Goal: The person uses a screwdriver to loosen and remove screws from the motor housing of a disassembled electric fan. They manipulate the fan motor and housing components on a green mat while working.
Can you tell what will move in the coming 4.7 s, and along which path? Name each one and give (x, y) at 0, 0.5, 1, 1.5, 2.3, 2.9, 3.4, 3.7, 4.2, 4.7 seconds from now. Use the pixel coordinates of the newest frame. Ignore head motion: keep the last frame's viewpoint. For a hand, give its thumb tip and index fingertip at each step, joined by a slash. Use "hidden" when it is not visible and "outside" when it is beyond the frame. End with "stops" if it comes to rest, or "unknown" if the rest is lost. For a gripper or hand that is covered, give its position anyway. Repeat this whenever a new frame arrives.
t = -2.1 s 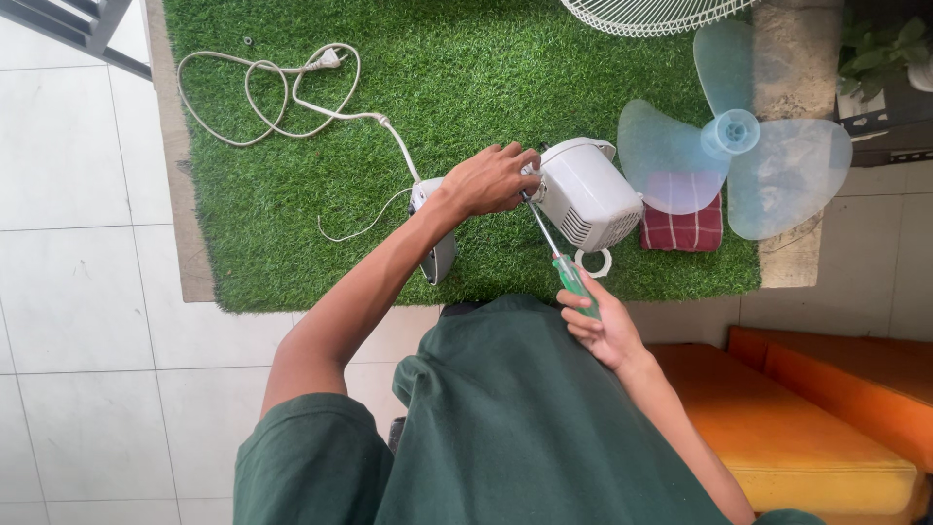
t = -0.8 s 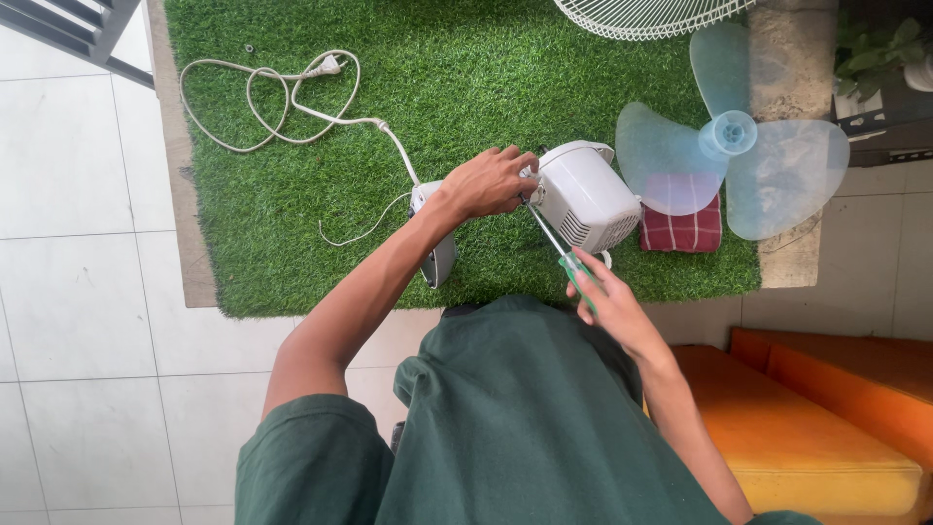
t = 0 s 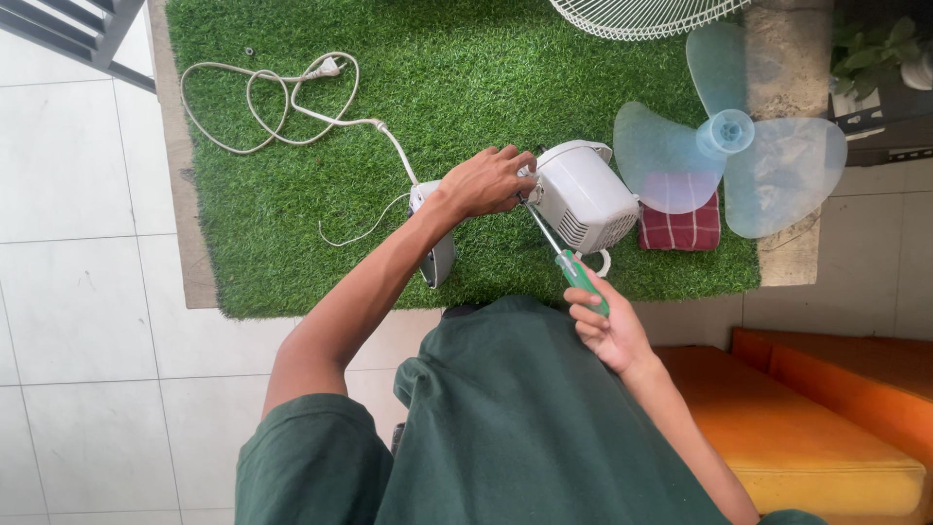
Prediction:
right hand: (592, 276)/(569, 259) (574, 284)/(568, 248) (570, 287)/(564, 247) (605, 263)/(566, 261) (593, 286)/(566, 261) (566, 297)/(563, 259) (564, 297)/(564, 258) (593, 282)/(557, 276) (602, 290)/(576, 276) (591, 290)/(563, 278)

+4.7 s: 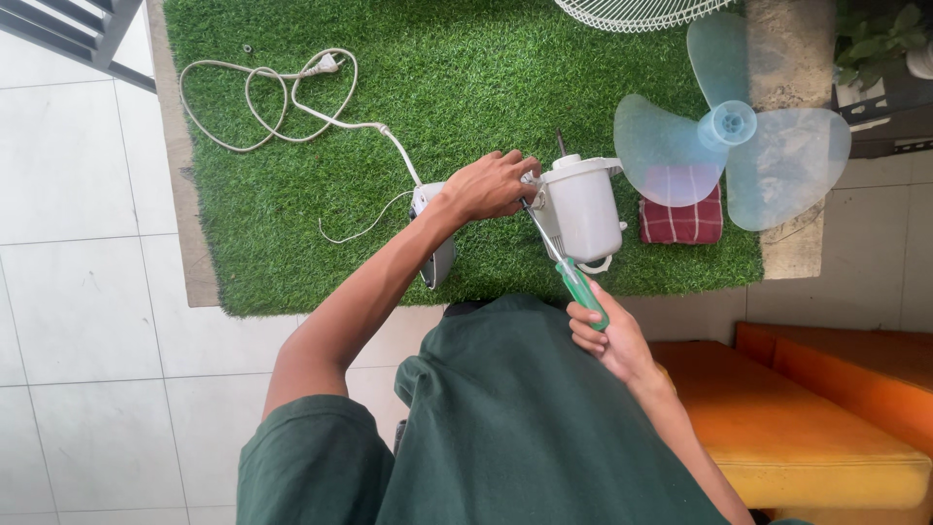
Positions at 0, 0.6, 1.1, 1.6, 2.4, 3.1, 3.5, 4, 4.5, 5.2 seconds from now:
right hand: (594, 288)/(566, 275) (579, 295)/(576, 259) (570, 303)/(567, 265) (608, 284)/(572, 282) (587, 293)/(577, 262) (576, 300)/(573, 260) (604, 284)/(571, 277) (603, 280)/(612, 301) (578, 296)/(571, 263) (568, 301)/(567, 264)

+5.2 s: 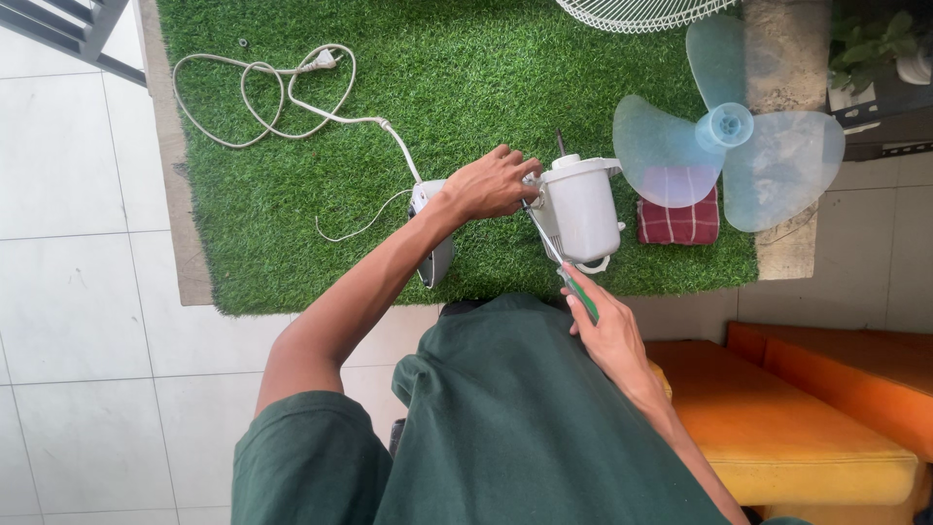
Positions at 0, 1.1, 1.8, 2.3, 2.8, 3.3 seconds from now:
right hand: (568, 299)/(567, 262) (604, 278)/(609, 293) (565, 295)/(564, 257) (560, 302)/(559, 252) (599, 278)/(572, 274) (600, 279)/(610, 290)

